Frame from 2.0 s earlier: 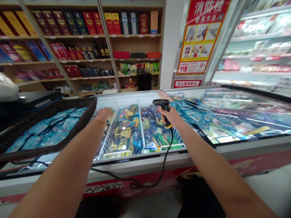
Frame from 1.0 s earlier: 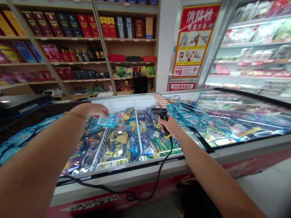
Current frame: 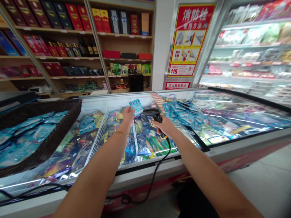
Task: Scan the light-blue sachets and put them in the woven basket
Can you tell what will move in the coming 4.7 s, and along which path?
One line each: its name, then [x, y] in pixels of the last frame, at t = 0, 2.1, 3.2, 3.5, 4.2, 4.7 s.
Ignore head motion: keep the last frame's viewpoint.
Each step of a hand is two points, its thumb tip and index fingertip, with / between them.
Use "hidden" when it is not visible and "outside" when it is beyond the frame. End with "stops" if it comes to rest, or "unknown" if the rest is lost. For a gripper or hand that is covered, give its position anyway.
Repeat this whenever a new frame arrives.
black corded barcode scanner: [155, 116] [185, 107] [157, 114] stops
light-blue sachet: hidden hidden [109, 107] [130, 110] stops
left hand: [136, 108]/[134, 107] [140, 107]/[138, 104] [111, 108]/[112, 107] [128, 112]/[129, 112] stops
right hand: [151, 122]/[155, 122] [177, 110]/[181, 110] [150, 117]/[155, 118] stops

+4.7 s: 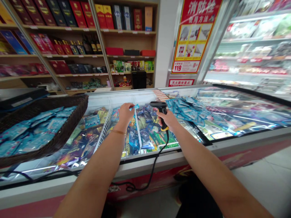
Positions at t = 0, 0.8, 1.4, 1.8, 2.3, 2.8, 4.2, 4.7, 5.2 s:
black corded barcode scanner: [161, 110] [161, 109] [161, 110] [155, 110] [154, 111] [159, 109] [173, 103] [162, 107] [162, 107]
light-blue sachet: [135, 107] [136, 108] [133, 105] [129, 103] [129, 103] [130, 104] hidden hidden hidden
left hand: [133, 109]/[134, 107] [133, 112]/[132, 106] [134, 109]/[132, 106] [129, 107]/[127, 106] [129, 108]/[127, 106] [129, 108]/[128, 107] [137, 106]/[133, 102] [108, 112]/[103, 109] unknown
right hand: [155, 112]/[159, 113] [155, 112]/[159, 113] [154, 113]/[158, 114] [151, 117]/[156, 116] [151, 118]/[155, 118] [154, 115]/[159, 115] [167, 105]/[171, 106] [155, 109]/[160, 110] [155, 110]/[159, 110]

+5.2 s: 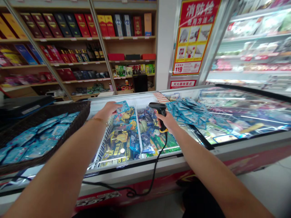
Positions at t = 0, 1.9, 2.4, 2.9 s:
black corded barcode scanner: [161, 111] [157, 113] [203, 106] [234, 106]
light-blue sachet: hidden [135, 108] [169, 106] [194, 118]
right hand: [154, 114]/[159, 114] [153, 118]/[157, 118] [194, 109]/[198, 110] [222, 109]/[227, 111]

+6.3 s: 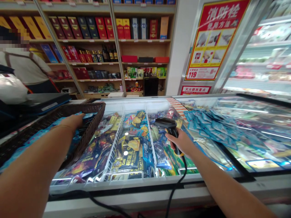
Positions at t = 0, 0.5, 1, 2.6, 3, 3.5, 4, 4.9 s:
black corded barcode scanner: [169, 127] [169, 128] [169, 127] [171, 126] [175, 123] [175, 124] [173, 126] [173, 126]
handful of light-blue sachets: [86, 117] [84, 116] [80, 98] hidden [113, 125] stops
light-blue sachet: hidden hidden hidden hidden [156, 112] [149, 114] stops
left hand: [82, 123]/[84, 117] [76, 116]/[79, 116] [74, 100]/[76, 94] unknown
right hand: [164, 135]/[169, 134] [165, 135]/[168, 136] [165, 135]/[168, 134] [167, 132]/[171, 132] [169, 129]/[172, 129] [169, 130]/[174, 130] [168, 132]/[173, 132] [169, 133]/[172, 133]

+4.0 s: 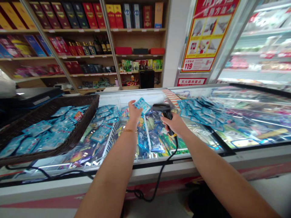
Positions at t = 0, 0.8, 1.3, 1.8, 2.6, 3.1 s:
black corded barcode scanner: [165, 112] [165, 113] [229, 103] [257, 105] [177, 104] [179, 108]
light-blue sachet: [142, 106] [144, 106] [171, 97] [193, 96] hidden hidden
left hand: [143, 108]/[136, 102] [142, 107]/[137, 104] [171, 99]/[165, 95] [194, 98]/[189, 94] [119, 107]/[116, 103] [110, 110]/[104, 108]
right hand: [160, 118]/[165, 118] [161, 119]/[164, 119] [218, 107]/[222, 107] [242, 109]/[247, 110] [169, 108]/[174, 108] [172, 112]/[177, 113]

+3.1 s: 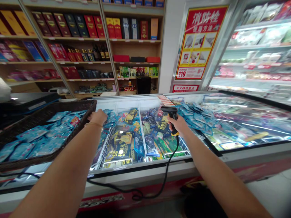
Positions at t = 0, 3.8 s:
black corded barcode scanner: [171, 114] [228, 112]
left hand: [107, 115]/[101, 113] [184, 103]/[183, 104]
right hand: [165, 118]/[170, 118] [217, 115]/[221, 116]

